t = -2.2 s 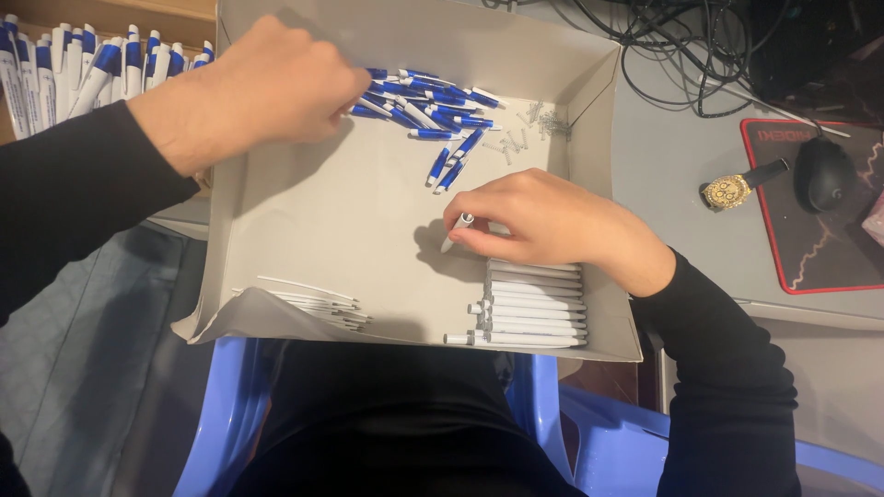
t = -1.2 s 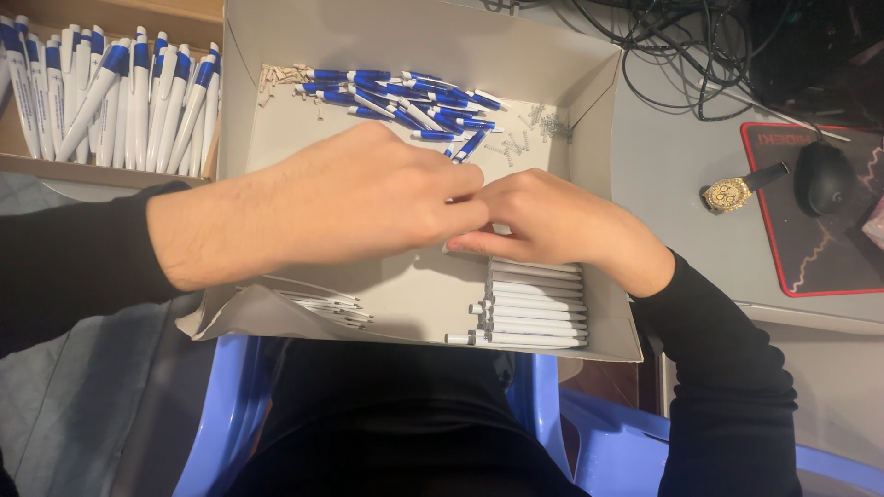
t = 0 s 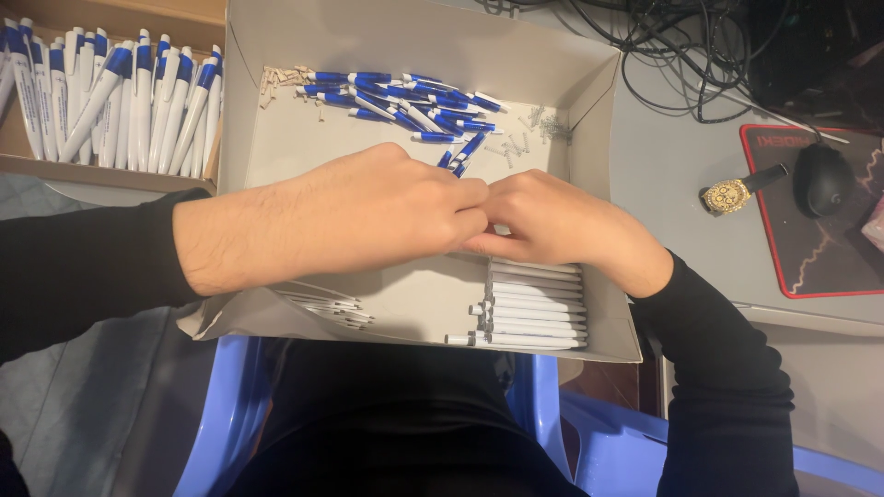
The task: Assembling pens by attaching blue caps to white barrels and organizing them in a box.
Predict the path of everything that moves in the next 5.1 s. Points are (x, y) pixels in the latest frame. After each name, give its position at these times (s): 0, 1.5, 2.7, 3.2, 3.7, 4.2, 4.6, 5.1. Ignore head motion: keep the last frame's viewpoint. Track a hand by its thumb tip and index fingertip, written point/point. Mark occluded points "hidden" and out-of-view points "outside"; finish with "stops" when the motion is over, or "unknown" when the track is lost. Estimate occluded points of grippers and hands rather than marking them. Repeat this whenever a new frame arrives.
white pen barrel: hidden (463, 231) (477, 206) (475, 209) (491, 214) (495, 208) (458, 200) (458, 204)
blue pen cap with white clip: (447, 157) (447, 157) hidden (434, 195) (444, 210) (428, 195) (378, 186) (383, 203)
left hand: (423, 219)/(434, 230) (430, 162)/(434, 164) (428, 160)/(424, 141) (427, 198)/(394, 188) (442, 218)/(426, 205) (443, 204)/(447, 208) (385, 188)/(399, 202) (412, 214)/(423, 203)
right hand: (462, 243)/(481, 245) (459, 243)/(457, 243) (470, 215)/(491, 230) (471, 218)/(509, 222) (465, 224)/(489, 231) (474, 215)/(459, 162) (515, 233)/(502, 208) (513, 213)/(507, 217)

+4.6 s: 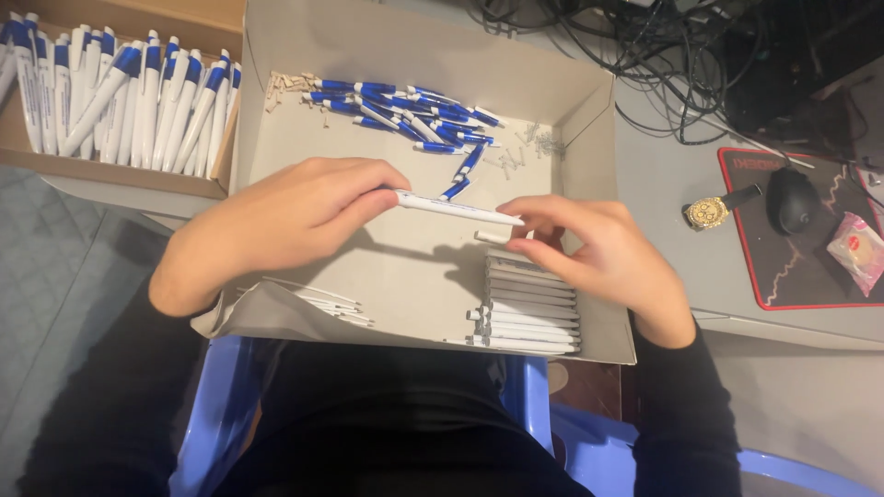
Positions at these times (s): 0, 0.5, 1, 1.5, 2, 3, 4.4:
white pen barrel: (461, 210) (461, 214) (460, 220) (459, 223) (461, 224) (472, 219) (464, 228)
blue pen cap with white clip: (389, 193) (393, 210) (392, 218) (390, 223) (390, 223) hidden (391, 223)
left hand: (393, 196)/(404, 210) (417, 221)/(426, 212) (422, 237)/(426, 218) (424, 238)/(427, 220) (425, 243)/(429, 219) (421, 219)/(421, 238) (425, 232)/(422, 227)
right hand: (515, 243)/(504, 219) (514, 223)/(507, 228) (516, 224)/(499, 224) (514, 223)/(498, 235) (517, 219)/(509, 246) (521, 232)/(506, 216) (518, 228)/(499, 234)

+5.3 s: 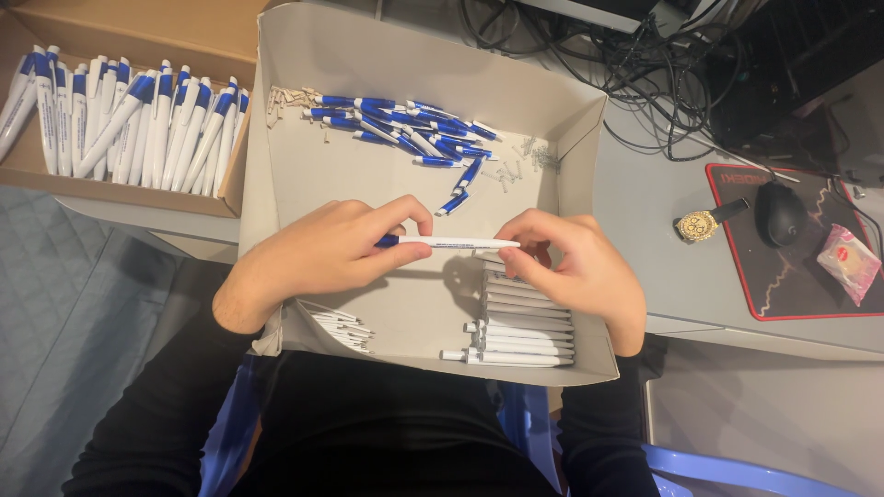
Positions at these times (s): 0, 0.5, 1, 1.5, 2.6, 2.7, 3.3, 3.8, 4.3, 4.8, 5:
left hand: (421, 251)/(420, 245) (421, 260)/(418, 242) (423, 249)/(415, 249) (415, 230)/(418, 249) (422, 245)/(419, 249) (421, 243)/(420, 249) (422, 249)/(425, 250) (422, 258)/(420, 247) (424, 250)/(430, 256) (424, 257)/(428, 255) (426, 265)/(429, 252)
right hand: (510, 254)/(496, 250) (511, 243)/(500, 268) (508, 248)/(492, 257) (503, 255)/(487, 252) (501, 260)/(485, 248) (499, 261)/(486, 247) (503, 253)/(485, 261) (505, 247)/(498, 275) (499, 263)/(484, 257) (497, 259)/(481, 265) (500, 258)/(485, 268)

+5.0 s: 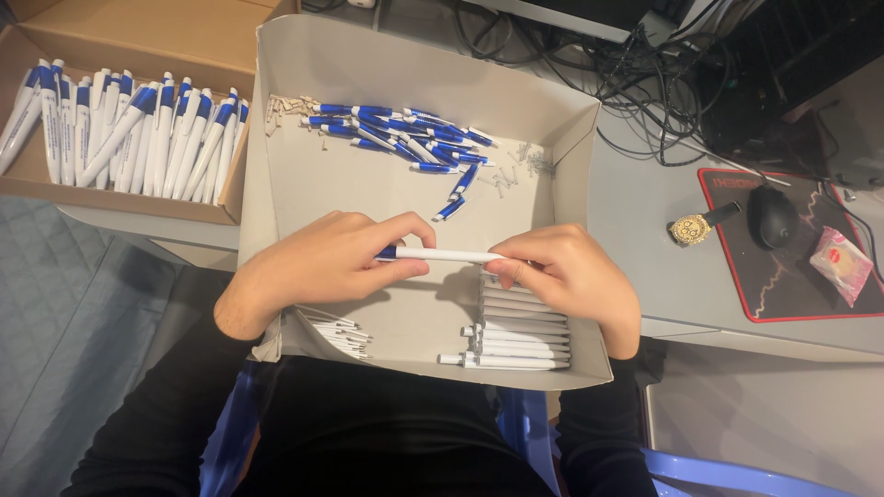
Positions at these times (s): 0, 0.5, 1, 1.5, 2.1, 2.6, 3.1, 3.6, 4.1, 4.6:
white pen barrel: (453, 255) (456, 245) (444, 211) (385, 158) (210, 65) (153, 115) (162, 151) hidden hidden hidden
blue pen cap with white clip: (387, 253) (388, 242) (359, 186) (283, 124) (198, 58) (144, 16) (181, 82) hidden hidden hidden
left hand: (422, 268)/(425, 256) (419, 265)/(428, 235) (379, 195)/(385, 179) (310, 124)/(313, 124) (64, 10)/outside (150, 24)/(150, 19) (188, 85)/(179, 74) (180, 70)/(167, 55) (324, 284)/(319, 270) (302, 305)/(308, 305)
right hand: (496, 261)/(481, 271) (503, 248)/(498, 275) (497, 255)/(486, 266) (516, 252)/(499, 256) (515, 249)/(499, 259) (520, 253)/(501, 259) (517, 250)/(501, 259) (514, 251)/(499, 260) (506, 240)/(493, 247) (505, 240)/(491, 243)

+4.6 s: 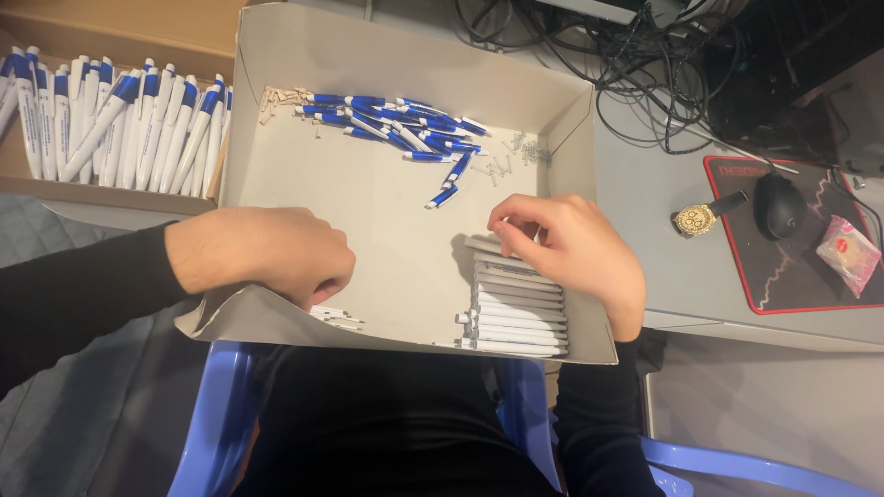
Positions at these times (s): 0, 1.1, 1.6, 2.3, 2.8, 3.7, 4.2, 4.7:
thin white ink refill: hidden (332, 271) hidden hidden hidden hidden (420, 204) (433, 202)
left hand: (296, 298)/(303, 298) (307, 268)/(307, 268) (312, 111)/(290, 125) (308, 127)/(295, 131) (312, 125)/(298, 129) (362, 183)/(361, 180) (407, 199)/(400, 203) (415, 206)/(404, 211)
right hand: (505, 231)/(490, 234) (506, 230)/(492, 233) (505, 225)/(502, 240) (493, 168)/(503, 172) (521, 172)/(529, 176) (482, 187)/(480, 187) (468, 200)/(456, 191) (469, 207)/(458, 197)

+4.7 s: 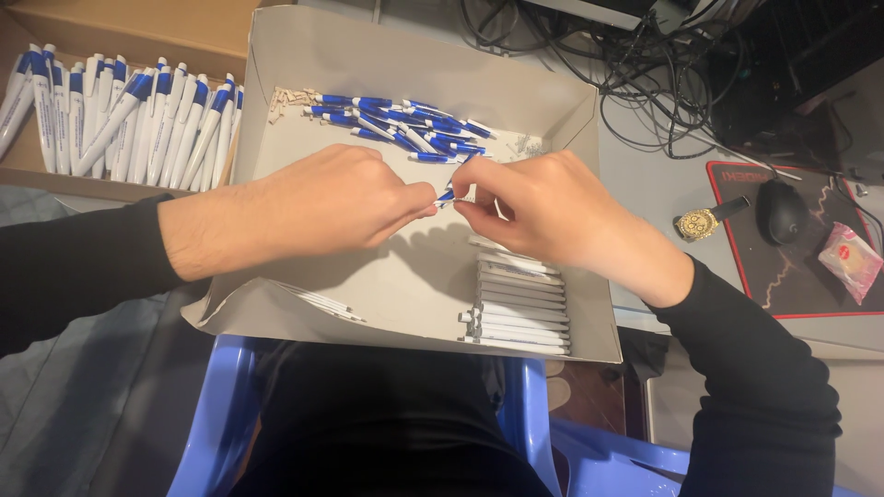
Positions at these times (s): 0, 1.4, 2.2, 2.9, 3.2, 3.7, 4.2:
white pen barrel: (506, 248) (493, 243) (484, 223) (468, 225) (469, 228) (447, 240) (449, 243)
small metal spring: (452, 199) (450, 201) (449, 211) (419, 204) (403, 200) (380, 195) (380, 195)
left hand: (422, 205)/(411, 210) (414, 198)/(427, 192) (413, 207)/(423, 194) (411, 214)/(420, 206) (428, 216)/(427, 209) (293, 360)/(301, 359) (179, 369)/(179, 367)
right hand: (475, 206)/(464, 197) (490, 244)/(493, 238) (477, 227)/(478, 226) (462, 232)/(456, 225) (455, 233)/(444, 225) (461, 238)/(446, 234) (460, 241)/(447, 238)

